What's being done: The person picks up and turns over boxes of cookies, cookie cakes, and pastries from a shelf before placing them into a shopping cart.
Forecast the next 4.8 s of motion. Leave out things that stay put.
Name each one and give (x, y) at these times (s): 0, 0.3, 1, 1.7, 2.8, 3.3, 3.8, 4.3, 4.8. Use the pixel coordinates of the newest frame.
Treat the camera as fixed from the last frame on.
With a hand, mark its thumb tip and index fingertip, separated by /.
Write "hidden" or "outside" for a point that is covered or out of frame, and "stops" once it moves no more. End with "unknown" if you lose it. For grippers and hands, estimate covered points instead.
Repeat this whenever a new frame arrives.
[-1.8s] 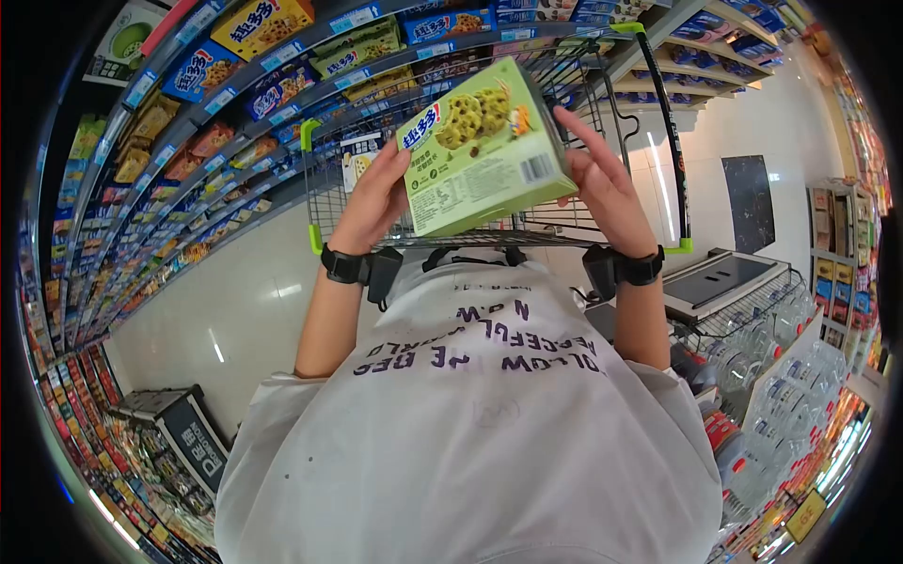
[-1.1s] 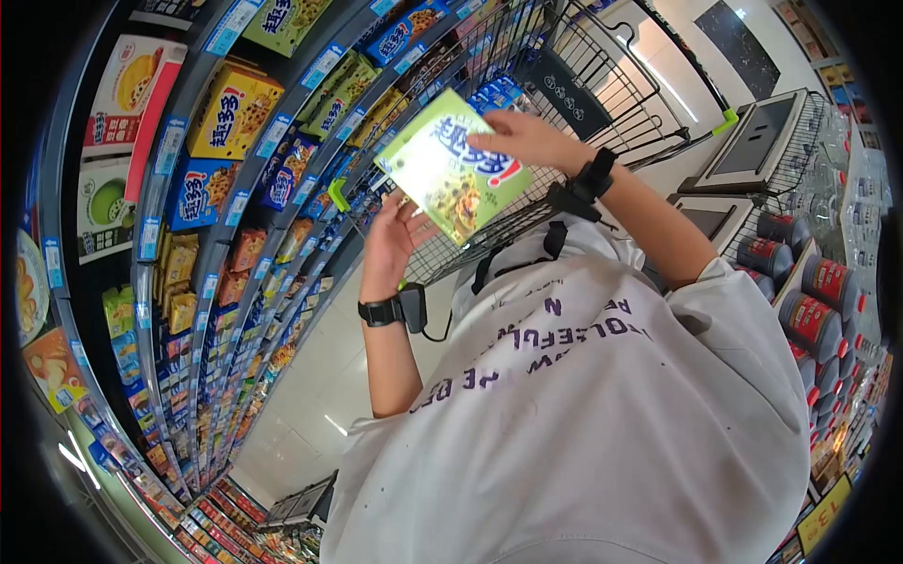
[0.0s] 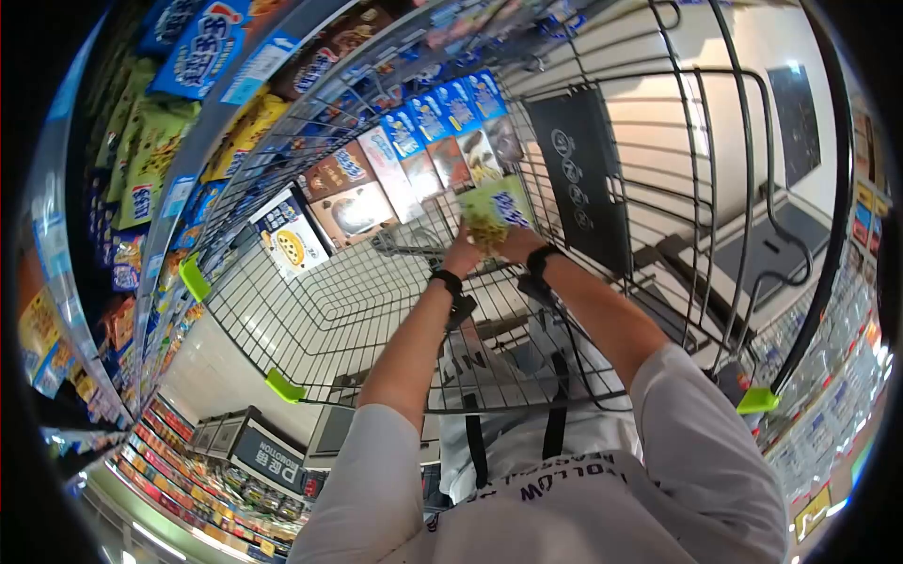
red and white cookie box: hidden hidden hidden hidden hidden hidden hidden (204, 497) (212, 471)
red and white cookie box: hidden hidden hidden hidden hidden hidden hidden (136, 520) outside
left hand: (483, 245)/(461, 215) (457, 233)/(451, 227) (340, 388)/(343, 375) (316, 409)/(313, 392) unknown
right hand: (486, 241)/(504, 239) (486, 269)/(501, 267) (481, 419)/(472, 387) unknown

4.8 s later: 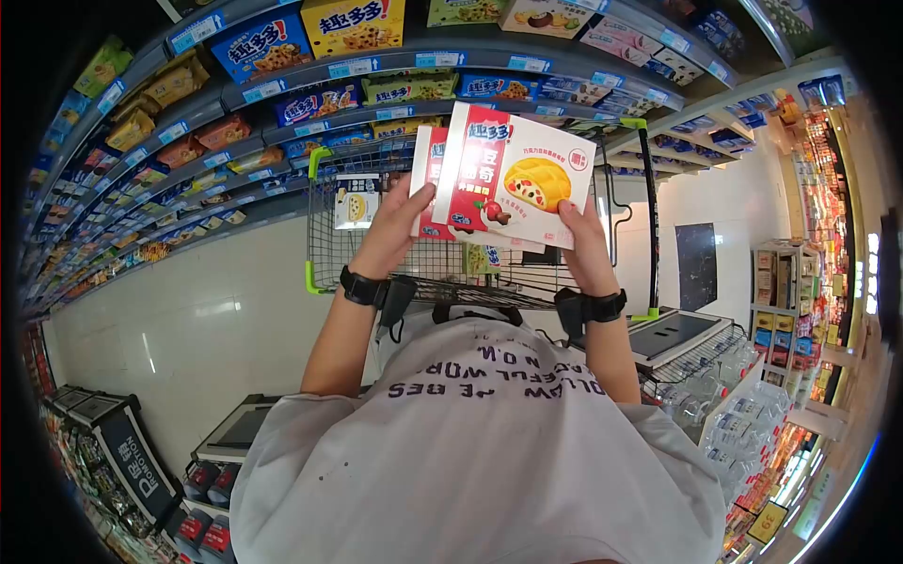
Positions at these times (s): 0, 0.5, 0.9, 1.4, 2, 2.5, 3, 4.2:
red and white cookie box: (435, 183) (461, 181) (458, 198) (544, 224) (524, 187) (502, 214) (539, 245) (494, 205)
red and white cookie box: (514, 176) (626, 216) (569, 220) (587, 266) (573, 258) (591, 231) (576, 242) (580, 237)
left hand: (418, 178)/(435, 173) (459, 204)/(450, 183) (503, 214)/(491, 196) (551, 294)/(537, 246) (568, 282)/(535, 226) (562, 249)/(541, 209) (614, 285)/(575, 216) (575, 243)/(534, 194)
right hand: (564, 202)/(560, 181) (658, 245)/(648, 227) (617, 232)/(602, 214) (640, 279)/(641, 223) (615, 263)/(603, 235) (630, 247)/(611, 237) (613, 249)/(591, 247) (626, 239)/(605, 231)

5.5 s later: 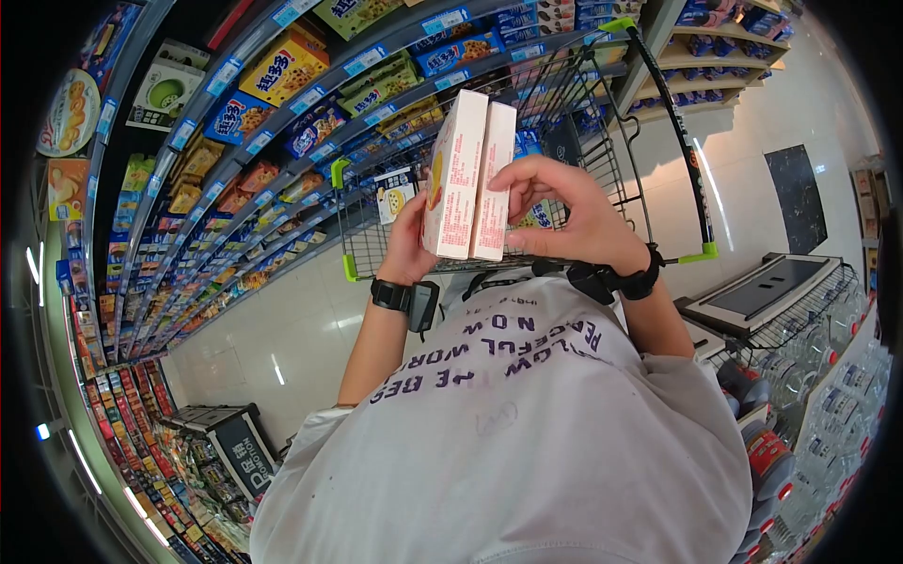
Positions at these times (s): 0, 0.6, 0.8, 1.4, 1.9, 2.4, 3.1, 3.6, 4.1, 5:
red and white cookie box: (495, 180) (520, 150) (492, 156) (480, 206) (481, 220) (439, 176) (440, 149) (448, 144) (459, 120) (387, 167)
red and white cookie box: (456, 175) (454, 163) (460, 202) (427, 265) (407, 255) (315, 167) (284, 157) (301, 183) (297, 189) (289, 195)
left hand: (421, 194)/(452, 185) (400, 184)/(420, 164) (430, 182)/(436, 173) (398, 215)/(440, 197) (397, 225)/(408, 214) (291, 208)/(298, 179) (276, 200)/(263, 166) (256, 187)/(277, 171) (275, 199)/(296, 189) (288, 213)/(307, 199)
right hand: (513, 238)/(498, 187) (545, 159)/(506, 137) (517, 169)/(481, 146) (503, 189)/(507, 158) (514, 194)/(504, 175) (492, 160)/(472, 167) (457, 181)/(473, 141) (483, 159)/(471, 145) (455, 168)/(427, 167) (421, 182)/(408, 189)

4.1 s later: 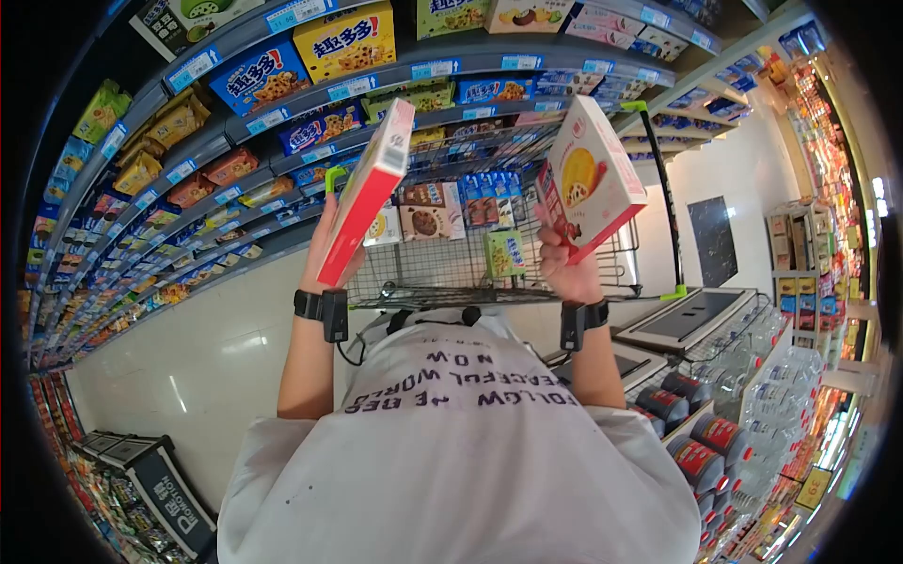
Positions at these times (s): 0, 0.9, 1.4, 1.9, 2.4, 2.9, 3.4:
red and white cookie box: (588, 179) (495, 197) (501, 206) (460, 241) (459, 246) (473, 251) (468, 266)
red and white cookie box: (365, 192) (348, 197) (367, 190) (383, 251) (468, 220) (481, 251) (489, 269)
left hand: (329, 198)/(362, 193) (342, 220)/(373, 208) (317, 214)/(346, 201) (378, 207)/(387, 198) (447, 237)/(441, 186) (468, 230)/(445, 222) (462, 260)/(454, 264)
right hand: (570, 217)/(540, 209) (540, 222)/(515, 224) (556, 227)/(535, 222) (512, 230)/(500, 221) (483, 262)/(496, 231) (483, 249)/(482, 254) (478, 259)/(475, 261)

